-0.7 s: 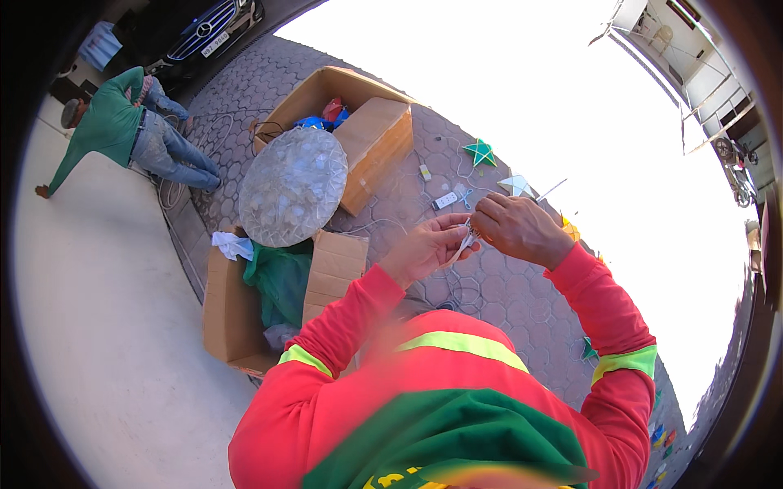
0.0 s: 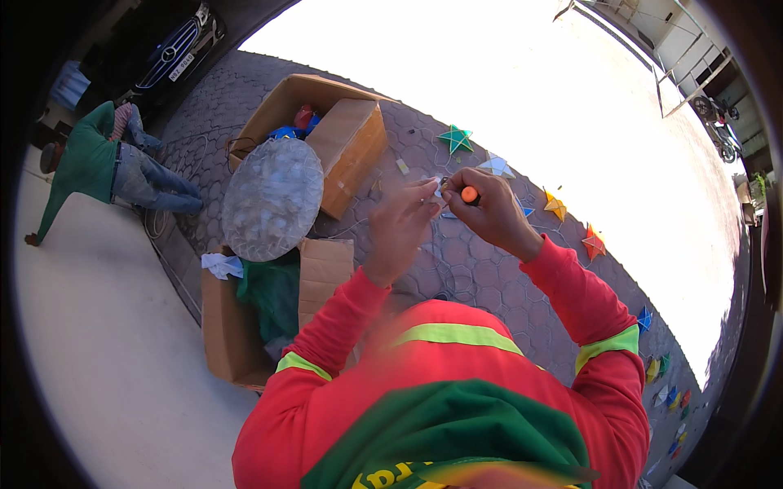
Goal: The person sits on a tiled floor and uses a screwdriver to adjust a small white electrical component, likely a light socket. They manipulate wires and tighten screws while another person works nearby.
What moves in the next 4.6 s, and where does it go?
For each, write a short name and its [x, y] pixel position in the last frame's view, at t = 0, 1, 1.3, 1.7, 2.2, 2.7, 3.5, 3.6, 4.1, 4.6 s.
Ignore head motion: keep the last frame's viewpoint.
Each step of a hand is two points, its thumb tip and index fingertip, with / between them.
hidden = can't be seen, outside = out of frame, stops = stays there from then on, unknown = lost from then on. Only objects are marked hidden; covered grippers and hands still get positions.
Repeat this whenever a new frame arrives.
orange-handled screwdriver: [470, 194] [527, 163] [528, 167] [480, 198] [485, 208] [521, 181] [469, 227] [471, 225] [469, 224] [479, 211]
small white electrical socket with wires: [440, 188] [448, 204] [451, 204] [450, 188] [448, 203] [447, 215] [443, 218] [446, 219] [441, 219] [435, 198]
left hand: [434, 208]/[435, 187] [436, 207]/[449, 195] [441, 207]/[451, 194] [444, 206]/[444, 185] [436, 204]/[445, 191] [438, 217]/[447, 204] [446, 227]/[448, 207] [444, 229]/[447, 208] [440, 229]/[441, 207] [430, 208]/[426, 187]
right hand: [446, 202]/[452, 199] [468, 208]/[458, 198] [469, 206]/[462, 196] [452, 202]/[456, 200] [462, 205]/[459, 192] [463, 216]/[458, 207] [458, 222]/[454, 211] [460, 221]/[455, 209] [456, 219]/[453, 211] [454, 208]/[455, 196]

